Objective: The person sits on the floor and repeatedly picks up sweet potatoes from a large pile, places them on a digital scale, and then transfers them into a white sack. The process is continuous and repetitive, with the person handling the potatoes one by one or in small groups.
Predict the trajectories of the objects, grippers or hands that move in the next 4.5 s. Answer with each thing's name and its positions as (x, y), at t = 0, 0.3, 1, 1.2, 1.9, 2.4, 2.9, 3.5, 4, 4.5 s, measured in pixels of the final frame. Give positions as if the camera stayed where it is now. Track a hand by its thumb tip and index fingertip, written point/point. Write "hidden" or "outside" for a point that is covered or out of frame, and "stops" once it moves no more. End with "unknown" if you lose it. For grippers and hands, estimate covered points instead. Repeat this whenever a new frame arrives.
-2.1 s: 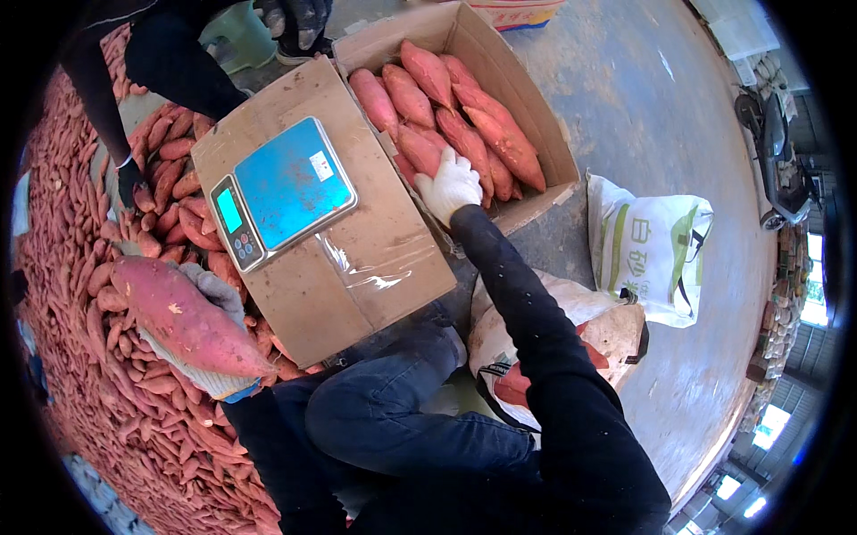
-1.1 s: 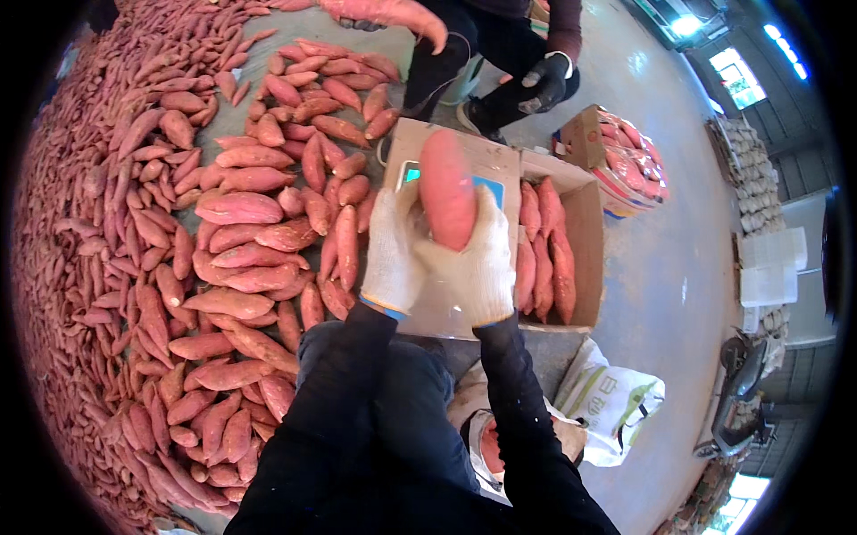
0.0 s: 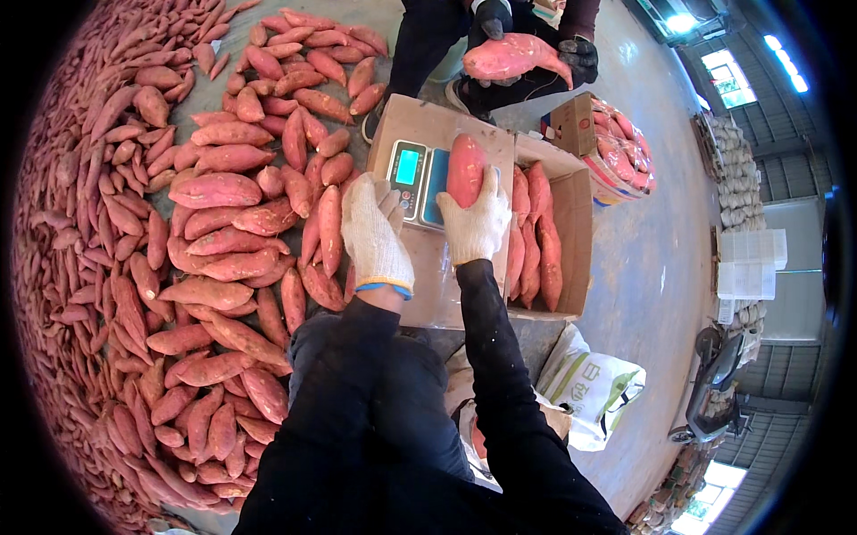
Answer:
large plump pink sweet potato: (466, 177) (461, 172) (459, 186) (461, 188) (537, 224) (530, 256) (528, 256) (534, 269) stops
left hand: (362, 185)/(371, 176) (353, 182)/(360, 172) (341, 181)/(350, 175) (344, 183)/(350, 175) (331, 176)/(343, 172) (341, 180)/(352, 176) (350, 178)/(360, 176) (317, 135)/(327, 139) (400, 195)/(416, 181) (556, 389)/(560, 389)
right hand: (447, 199)/(493, 167) (445, 198)/(485, 163) (470, 167)/(520, 154) (460, 169)/(514, 157) (530, 222)/(546, 210) (519, 258)/(549, 248) (518, 266)/(546, 252) (566, 368)/(553, 364) (452, 431)/(467, 405) (448, 443)/(453, 408)

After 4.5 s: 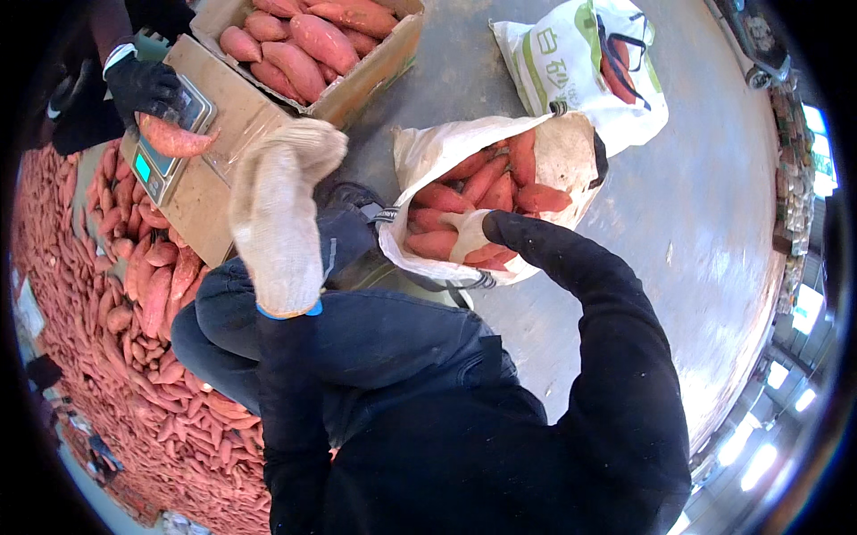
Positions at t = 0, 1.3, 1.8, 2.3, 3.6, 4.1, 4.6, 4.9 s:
slender pointed sweet potato: (490, 253) (516, 144) (146, 133) (143, 130) (162, 115) outside (294, 26) (258, 53)
large sweet potato with yellow scuffs: hidden (375, 233) (86, 256) (87, 261) (113, 244) (112, 242) (108, 232) (113, 226)
left hand: (279, 153)/(308, 136) (349, 238)/(390, 179) (70, 278)/(76, 232) (74, 277)/(79, 247) (88, 247)/(96, 228) (92, 236)/(98, 225) (85, 217)/(99, 205) (91, 219)/(102, 201)
right hand: (457, 266)/(444, 220) (547, 186)/(485, 142) (163, 140)/(180, 83) (166, 136)/(172, 90) (161, 128)/(188, 80) (328, 6)/outside (290, 38)/(316, 15) (257, 72)/(275, 42)

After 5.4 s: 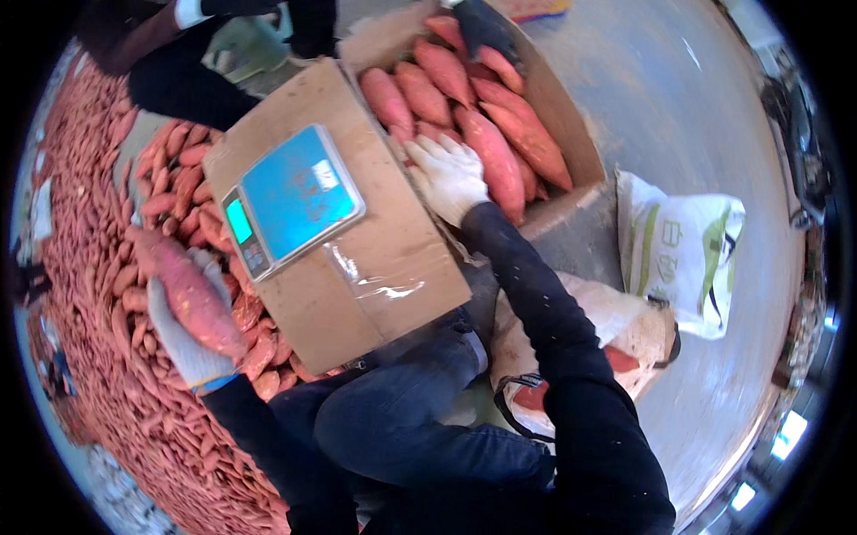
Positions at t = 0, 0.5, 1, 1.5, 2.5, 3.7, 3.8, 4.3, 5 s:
slender pointed sweet potato: (407, 144) (420, 164) (432, 184) stops
large sweet potato with yellow scuffs: (189, 293) (241, 223) (306, 157) (350, 128) (340, 152) (518, 121) (517, 125) (518, 138) (532, 151)
left hand: (156, 288)/(178, 249) (151, 297)/(171, 252) (180, 257)/(199, 228) (149, 294)/(157, 259) (144, 304)/(152, 272) (160, 275)/(175, 246) (160, 274)/(177, 246) (150, 281)/(169, 253) (160, 278)/(180, 250)
right hand: (413, 171)/(413, 145) (355, 154)/(357, 130) (204, 296)/(229, 212) (292, 219)/(295, 153) (259, 210)/(281, 140) (514, 148)/(540, 118) (515, 151)/(540, 124) (497, 122)/(508, 93) (537, 160)/(539, 128)

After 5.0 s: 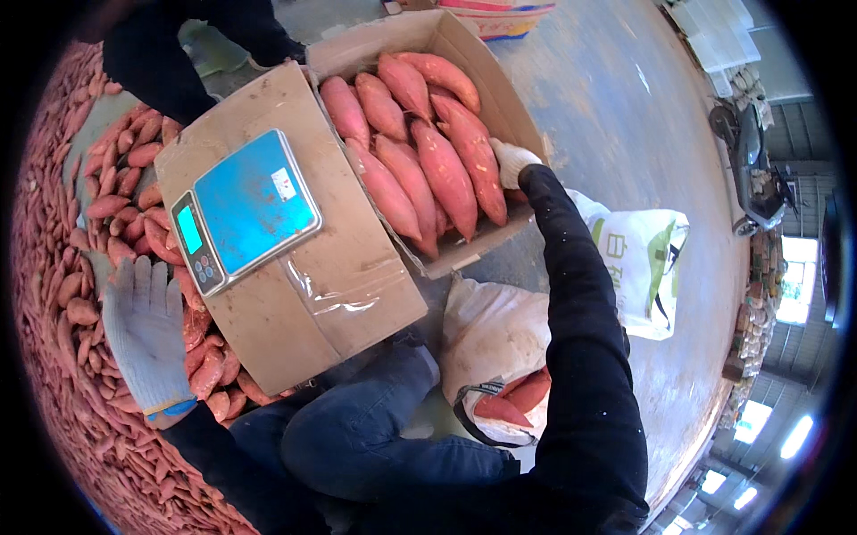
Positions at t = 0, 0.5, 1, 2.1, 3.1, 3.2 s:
long orange-red sweet potato: hidden hidden (487, 137) hidden (602, 299) (602, 299)
smooth reddish sweet potato: hidden hidden hidden (564, 372) (576, 393) (593, 394)
left hand: (109, 288)/(130, 258) (116, 286)/(133, 254) (110, 286)/(133, 256) (111, 257)/(131, 232) (542, 395)/(540, 370) (552, 397)/(550, 374)
right hand: (487, 176)/(489, 145) (494, 166)/(504, 153) (511, 155)/(515, 152) (491, 159)/(497, 129) (573, 419)/(582, 388) (587, 422)/(595, 386)

